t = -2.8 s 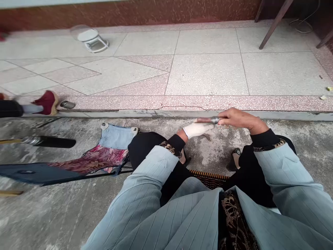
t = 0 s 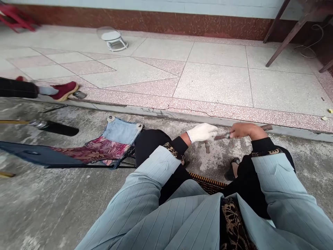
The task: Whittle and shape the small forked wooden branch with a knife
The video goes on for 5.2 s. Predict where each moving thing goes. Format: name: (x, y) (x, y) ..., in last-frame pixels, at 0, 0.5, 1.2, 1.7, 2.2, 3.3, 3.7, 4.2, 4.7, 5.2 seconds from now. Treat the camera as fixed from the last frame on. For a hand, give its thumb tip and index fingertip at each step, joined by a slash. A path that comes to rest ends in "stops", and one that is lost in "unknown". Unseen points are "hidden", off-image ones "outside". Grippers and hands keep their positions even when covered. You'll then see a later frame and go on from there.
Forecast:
brown knife with metal band: (228, 135) (234, 109) (233, 110) (225, 141) (231, 115) (224, 120) (222, 121) (227, 136) (230, 117) (225, 142)
small forked wooden branch: (207, 146) (207, 151) (206, 148) (206, 143) hidden (197, 146) (198, 141) (203, 150) (204, 148) (202, 146)
left hand: (217, 134)/(215, 137) (222, 140)/(219, 145) (220, 133)/(219, 139) (215, 128)/(215, 131) (220, 140)/(218, 143) (218, 136)/(215, 139) (215, 126)/(214, 131) (216, 132)/(214, 135) (218, 135)/(216, 139) (218, 134)/(217, 136)
right hand: (228, 137)/(232, 138) (237, 112)/(239, 118) (233, 115)/(232, 120) (231, 143)/(229, 145) (232, 118)/(234, 119) (227, 125)/(228, 127) (224, 128)/(222, 129) (228, 137)/(226, 137) (232, 120)/(229, 123) (231, 145)/(224, 144)

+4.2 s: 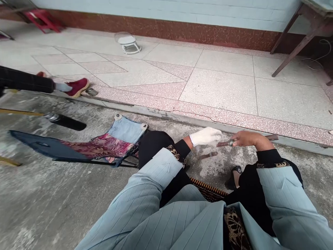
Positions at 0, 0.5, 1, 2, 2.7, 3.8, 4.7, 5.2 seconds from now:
brown knife with metal band: (231, 142) (236, 124) (230, 149) (235, 124) (234, 126) (235, 124) (231, 148) (233, 123)
small forked wooden branch: (207, 156) (207, 153) (206, 151) (203, 158) (201, 157) hidden (200, 156) (202, 158)
left hand: (221, 138)/(219, 141) (223, 141)/(220, 145) (223, 140)/(221, 142) (226, 146)/(223, 149) (226, 143)/(224, 145) unknown
right hand: (233, 144)/(231, 144) (238, 128)/(235, 130) (236, 152)/(229, 151) (236, 128)/(232, 130) (236, 129)/(236, 134) (235, 127)/(238, 131) (233, 149)/(232, 149) (233, 127)/(237, 132)

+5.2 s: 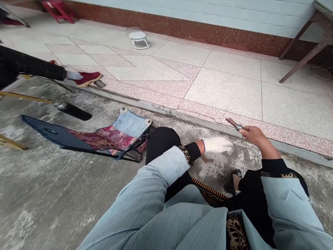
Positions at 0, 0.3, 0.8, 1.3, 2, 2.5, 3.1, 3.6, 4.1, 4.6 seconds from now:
brown knife with metal band: (238, 127) (236, 154) (234, 138) (248, 119) (234, 129) (238, 126) (229, 142) (235, 148) (237, 128) (244, 118)
small forked wooden branch: (206, 159) (206, 157) (205, 158) (203, 161) (203, 154) (204, 154) (204, 153) (215, 154) (222, 152) (222, 151)
left hand: (231, 148)/(229, 149) (229, 139)/(228, 141) (228, 143)/(229, 144) (230, 141)/(230, 144) (229, 137)/(229, 136) unknown
right hand: (239, 131)/(242, 136) (243, 157)/(244, 159) (235, 141)/(239, 144) (245, 123)/(247, 129) (236, 131)/(238, 137) (239, 129)/(242, 134) (232, 145)/(234, 149) (238, 148)/(240, 150) (238, 134)/(241, 137) (243, 122)/(243, 127)

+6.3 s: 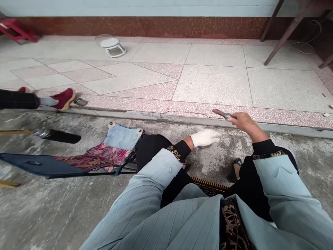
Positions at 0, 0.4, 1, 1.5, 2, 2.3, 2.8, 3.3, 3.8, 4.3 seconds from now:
brown knife with metal band: (227, 117) (219, 139) (224, 140) (225, 119) (227, 115) (224, 134) (227, 121) (225, 146) (227, 124) (228, 111)
small forked wooden branch: (203, 146) (206, 146) (205, 146) (206, 147) (208, 149) (201, 146) (212, 147) (214, 146) (214, 146) (208, 145)
left hand: (220, 140)/(217, 142) (216, 131)/(216, 134) (214, 130)/(214, 133) (219, 139)/(216, 143) (220, 137)/(219, 142) (216, 135)/(214, 138) (220, 135)/(218, 138) (219, 138)/(217, 140) (221, 136)/(218, 139) (222, 136)/(220, 140)
right hand: (227, 119)/(232, 123) (224, 141)/(229, 143) (225, 140)/(231, 142) (225, 123)/(230, 127) (228, 118)/(231, 125) (225, 136)/(233, 138) (228, 125)/(233, 130) (227, 148)/(232, 147) (227, 127)/(233, 129) (229, 111)/(230, 120)

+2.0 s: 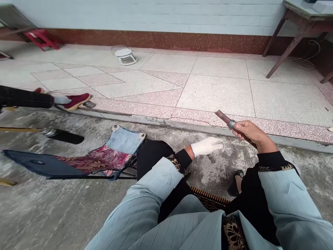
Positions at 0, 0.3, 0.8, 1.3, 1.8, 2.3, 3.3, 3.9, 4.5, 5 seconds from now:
brown knife with metal band: (232, 124) (228, 144) (232, 131) (228, 156) (231, 133) (232, 121) (229, 127) (233, 123) (226, 155) (227, 131)
small forked wooden branch: (211, 158) (204, 154) (215, 157) (217, 155) (217, 155) (212, 154) (214, 157) (209, 158) (210, 152) (206, 161)
left hand: (224, 146)/(223, 152) (219, 144)/(217, 147) (224, 144)/(221, 148) (223, 147)/(220, 149) (225, 145)/(222, 149) (225, 145)/(223, 149) (225, 145)/(223, 148) (223, 143)/(222, 147) (219, 141)/(219, 143) (223, 148)/(220, 151)
right hand: (232, 127)/(235, 135) (229, 145)/(237, 148) (233, 134)/(237, 139) (230, 158)/(235, 157) (231, 137)/(237, 139) (234, 121)/(235, 129) (229, 129)/(232, 136) (233, 124)/(236, 132) (231, 157)/(236, 158) (226, 135)/(231, 139)

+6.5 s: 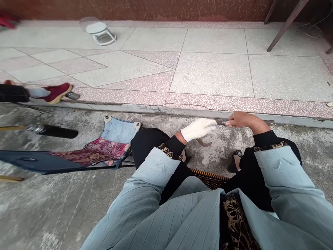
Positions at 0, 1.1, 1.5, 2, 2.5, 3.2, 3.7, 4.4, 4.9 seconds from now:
brown knife with metal band: (224, 123) (229, 108) (225, 139) (226, 119) (225, 143) (224, 127) (225, 118) (225, 115) (226, 142)
left hand: (215, 128)/(215, 129) (221, 137)/(219, 139) (215, 126)/(215, 129) (219, 135)/(215, 136) (216, 135)/(215, 135) (216, 136)/(215, 137) (216, 136)/(216, 136) (218, 132)/(216, 133) (218, 132)/(219, 134)
right hand: (224, 126)/(232, 128) (228, 112)/(229, 119) (230, 140)/(234, 143) (224, 120)/(232, 125) (226, 145)/(233, 145) (223, 131)/(230, 132) (224, 122)/(232, 126) (226, 118)/(225, 119) (231, 144)/(225, 145)

